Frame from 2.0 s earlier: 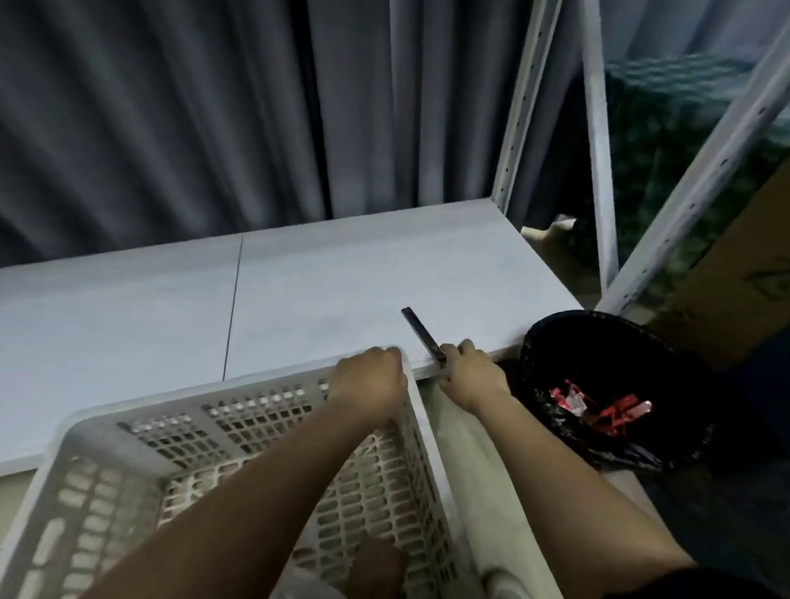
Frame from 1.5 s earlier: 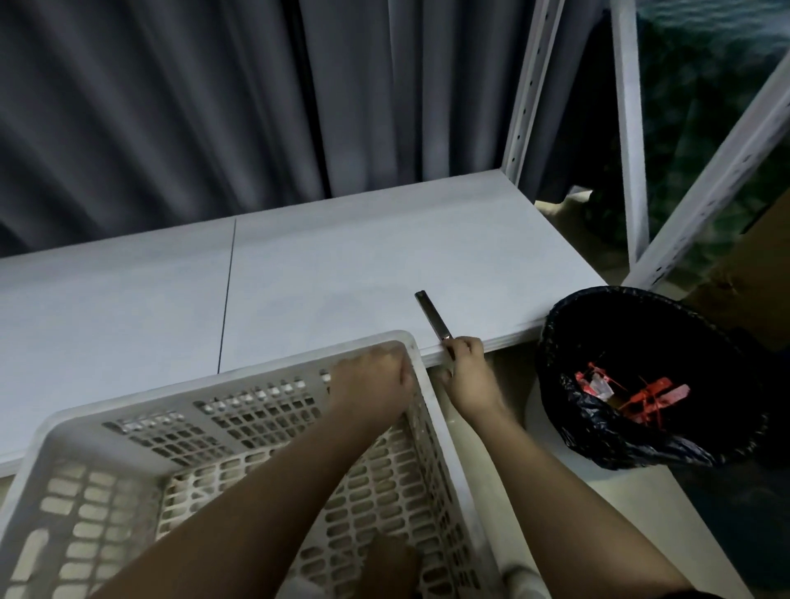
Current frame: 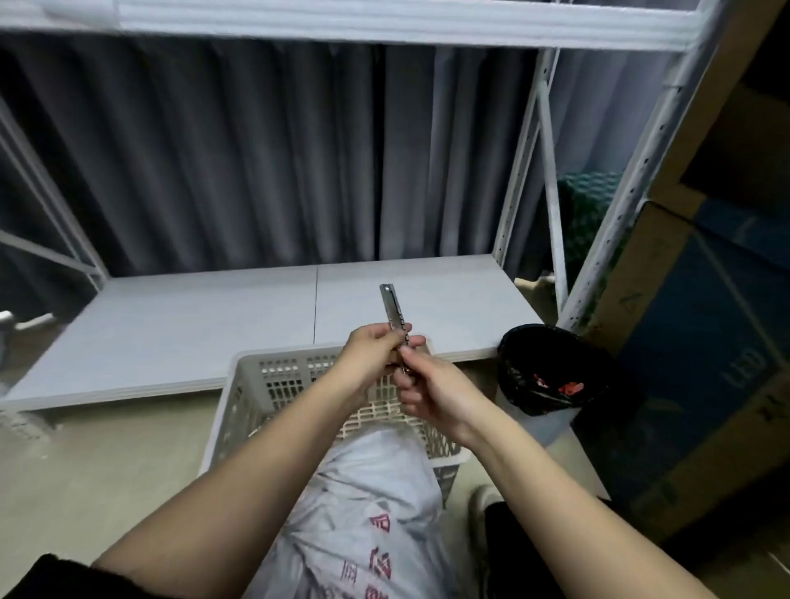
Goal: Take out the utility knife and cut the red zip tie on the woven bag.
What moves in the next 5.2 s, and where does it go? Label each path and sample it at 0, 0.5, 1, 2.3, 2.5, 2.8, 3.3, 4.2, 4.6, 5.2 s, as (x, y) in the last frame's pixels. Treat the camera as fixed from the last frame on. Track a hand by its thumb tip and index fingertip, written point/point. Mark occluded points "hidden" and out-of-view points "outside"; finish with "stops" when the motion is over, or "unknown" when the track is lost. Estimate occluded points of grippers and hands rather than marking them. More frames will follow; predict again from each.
metal utility knife: (396, 324) (318, 395) (332, 402) (333, 423) (341, 431) (347, 414) (350, 420) (350, 432) (347, 448) (359, 454)
white woven bag with red print: (364, 519) (364, 519) (364, 519) (364, 519) (364, 519) (364, 519) (364, 519) (364, 519) (313, 593) (323, 598)
left hand: (402, 330)/(414, 326) (312, 359)/(335, 391) (327, 365)/(363, 401) (324, 373)/(356, 409) (334, 383)/(366, 425) (339, 381)/(381, 418) (341, 385)/(375, 411) (339, 385)/(380, 409) (271, 455)/(208, 452) (326, 461)/(322, 449)
right hand: (399, 344)/(392, 355) (331, 427)/(309, 458) (325, 446)/(305, 461) (348, 422)/(329, 483) (345, 430)/(315, 481) (351, 429)/(325, 455) (365, 408)/(348, 492) (350, 425)/(325, 457) (342, 457)/(331, 472) (309, 531)/(344, 479)

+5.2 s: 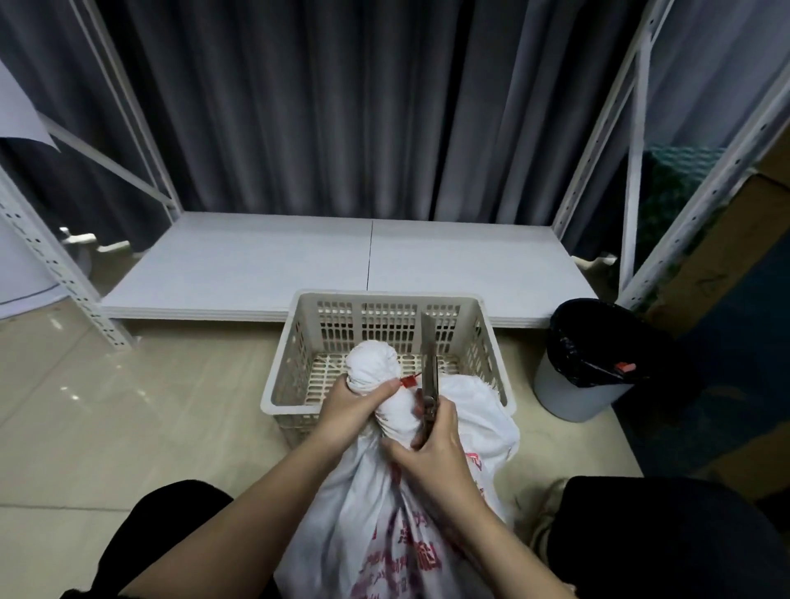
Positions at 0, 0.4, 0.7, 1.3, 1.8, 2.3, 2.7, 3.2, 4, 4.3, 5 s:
metal utility knife: (430, 380) (459, 370) (439, 360) (444, 374) (418, 404) (430, 429) (427, 428) (426, 432) (419, 431) (417, 410) (399, 404)
white woven bag with red print: (389, 494) (385, 490) (383, 477) (384, 482) (397, 489) (396, 490) (397, 492) (393, 493) stops
left hand: (396, 383)/(391, 373) (389, 349)/(391, 382) (404, 373)/(388, 355) (388, 357)/(396, 377) (388, 354)/(395, 368) (388, 355)/(395, 368) (388, 354)/(395, 366) (385, 354)/(395, 374) (387, 355)/(396, 382) (383, 354)/(393, 390) (374, 351)/(396, 372)
right hand: (381, 437)/(413, 400) (404, 405)/(438, 389) (386, 400)/(418, 380) (392, 392)/(421, 383) (425, 436)/(430, 451) (442, 443)/(451, 471) (436, 439)/(433, 469) (435, 454)/(435, 479) (428, 448)/(419, 473) (419, 432)/(428, 453) (404, 406)/(409, 446)

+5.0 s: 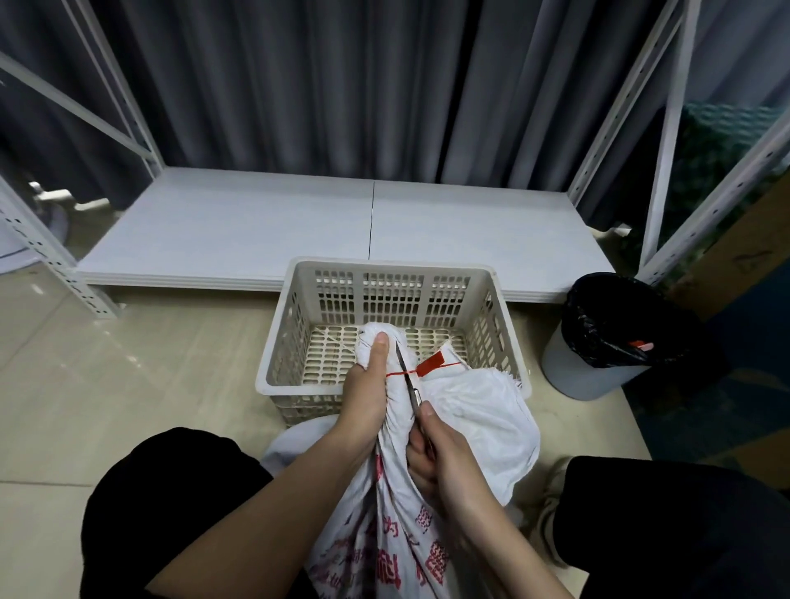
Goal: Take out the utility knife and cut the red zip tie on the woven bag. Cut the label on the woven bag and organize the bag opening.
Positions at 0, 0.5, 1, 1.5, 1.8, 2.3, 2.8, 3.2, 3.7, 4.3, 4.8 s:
metal utility knife: (415, 398) (431, 418) (464, 367) (458, 310) (522, 258) (694, 308) (665, 313) (565, 337) (566, 253) (550, 284) (686, 195)
white woven bag with red print: (397, 484) (403, 485) (399, 464) (393, 463) (404, 444) (455, 406) (455, 406) (427, 433) (405, 393) (402, 336) (380, 361)
red zip tie: (425, 367) (425, 367) (425, 367) (437, 329) (478, 260) (650, 310) (616, 336) (616, 336) (616, 336) hidden hidden
left hand: (384, 332)/(408, 356) (380, 331)/(400, 364) (378, 315)/(400, 340) (416, 353)/(393, 329) (422, 310)/(403, 280) (583, 316)/(570, 320) (567, 320)/(557, 324) (446, 395)/(451, 324) (490, 202)/(430, 171) (517, 51)/outside (453, 172)/(451, 153)
right hand: (420, 399)/(427, 447) (434, 421)/(450, 479) (444, 364)/(449, 392) (437, 317)/(435, 323) (495, 265)/(497, 271) (674, 319)/(668, 321) (645, 323)/(648, 322) (548, 345)/(558, 348) (539, 229)/(538, 260) (522, 213)/(540, 217) (638, 193)/(658, 199)

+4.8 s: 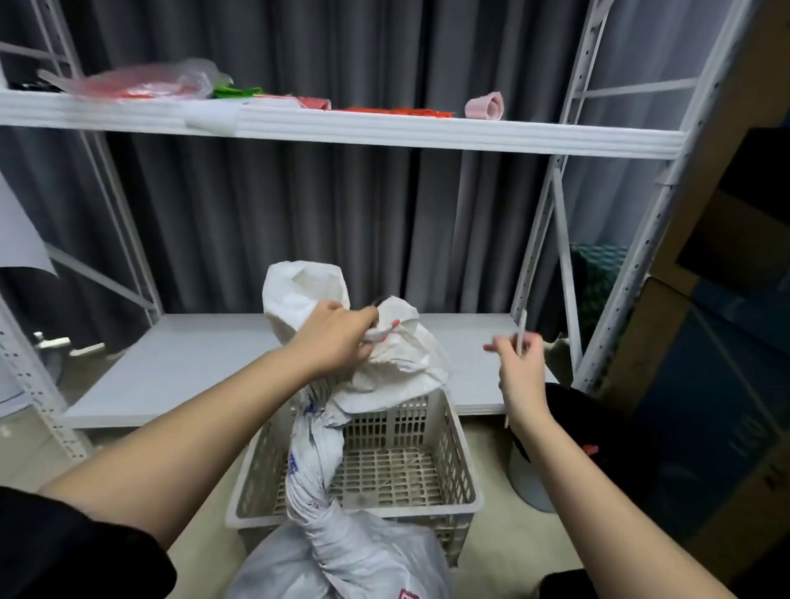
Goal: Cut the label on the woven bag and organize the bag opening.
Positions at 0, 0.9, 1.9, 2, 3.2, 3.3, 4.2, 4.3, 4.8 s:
metal utility knife: (520, 340) (441, 397) (417, 379) (414, 379) (392, 387) (394, 386) (481, 431) (493, 432) (543, 547)
white woven bag with red print: (327, 475) (334, 504) (331, 513) (330, 514) (332, 521) (332, 522) (339, 546) stops
left hand: (372, 334)/(372, 321) (321, 358)/(309, 347) (358, 343)/(343, 369) (360, 340)/(346, 367) (371, 343)/(357, 371) (370, 342)/(354, 370) (401, 391)/(406, 373) (424, 408)/(426, 396) (531, 550)/(522, 530)
right hand: (493, 338)/(504, 343) (413, 409)/(429, 407) (420, 388)/(425, 410) (426, 384)/(426, 401) (414, 376)/(418, 373) (417, 376)/(424, 375) (474, 425)/(467, 420) (487, 429)/(482, 425) (543, 555)/(538, 552)

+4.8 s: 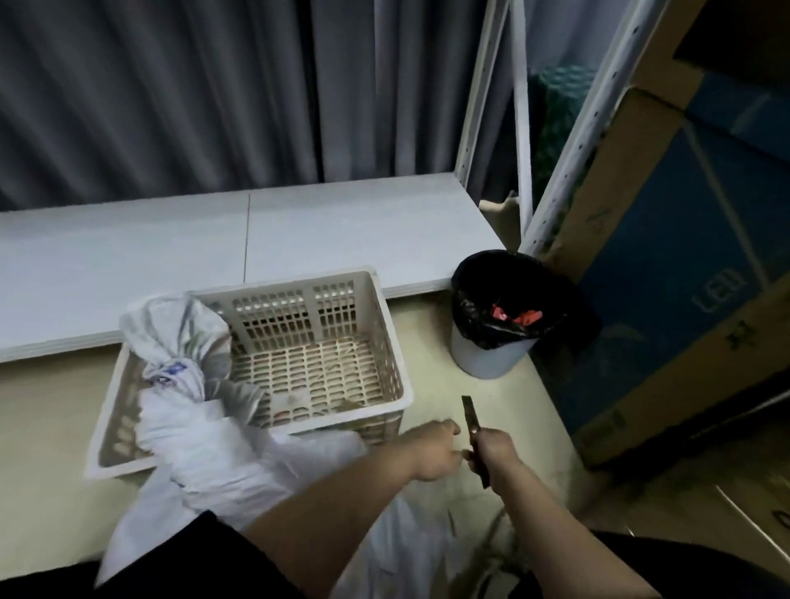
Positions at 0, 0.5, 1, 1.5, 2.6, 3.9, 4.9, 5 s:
metal utility knife: (475, 442) (470, 444) (472, 459) hidden outside stops
white woven bag with red print: (235, 469) (235, 469) (235, 469) (235, 469) (276, 474) (273, 468) (273, 521) (276, 526)
left hand: (460, 449)/(454, 424) (468, 463)/(447, 455) (457, 468)/(447, 452) (382, 360)/(394, 359) (251, 417)/(217, 355) (43, 392)/(74, 405) (141, 457)/(114, 403) (165, 497)/(144, 426)
right hand: (477, 440)/(471, 441) (474, 460)/(471, 459) (482, 467)/(480, 469) (413, 363)/(402, 358) (264, 457)/(229, 499) (365, 317)/(363, 342) outside/(317, 517) outside/(305, 532)

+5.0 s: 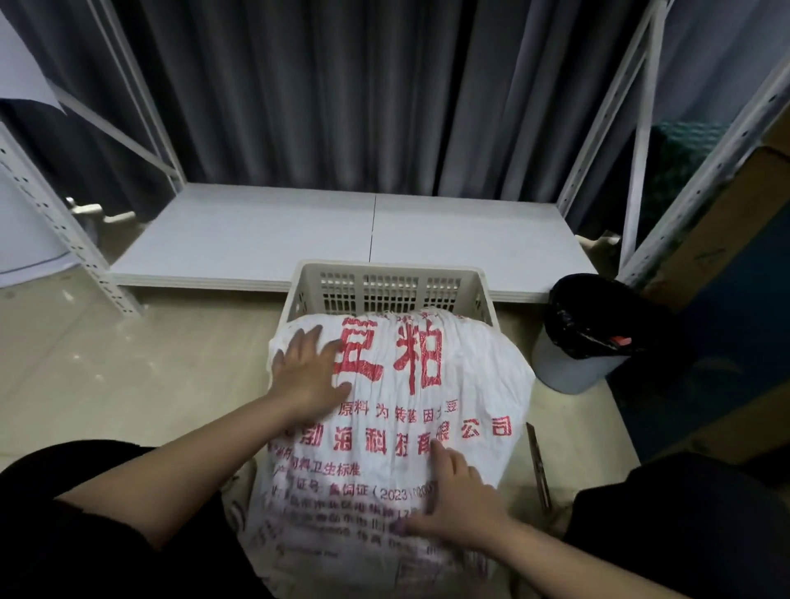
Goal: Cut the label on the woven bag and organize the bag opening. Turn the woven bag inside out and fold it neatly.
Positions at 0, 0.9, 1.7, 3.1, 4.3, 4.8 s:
white woven bag with red print: (389, 445) (396, 445) (395, 381) (463, 271) (405, 225) (406, 270)
left hand: (354, 378)/(341, 331) (382, 434)/(356, 344) (348, 395)/(381, 380) (340, 180)/(324, 183) outside (340, 186)/(336, 124)
right hand: (388, 527)/(431, 439) (424, 310)/(405, 312) (454, 232)/(452, 252) (515, 38)/(535, 47) (545, 45)/(552, 45) (513, 127)/(495, 106)

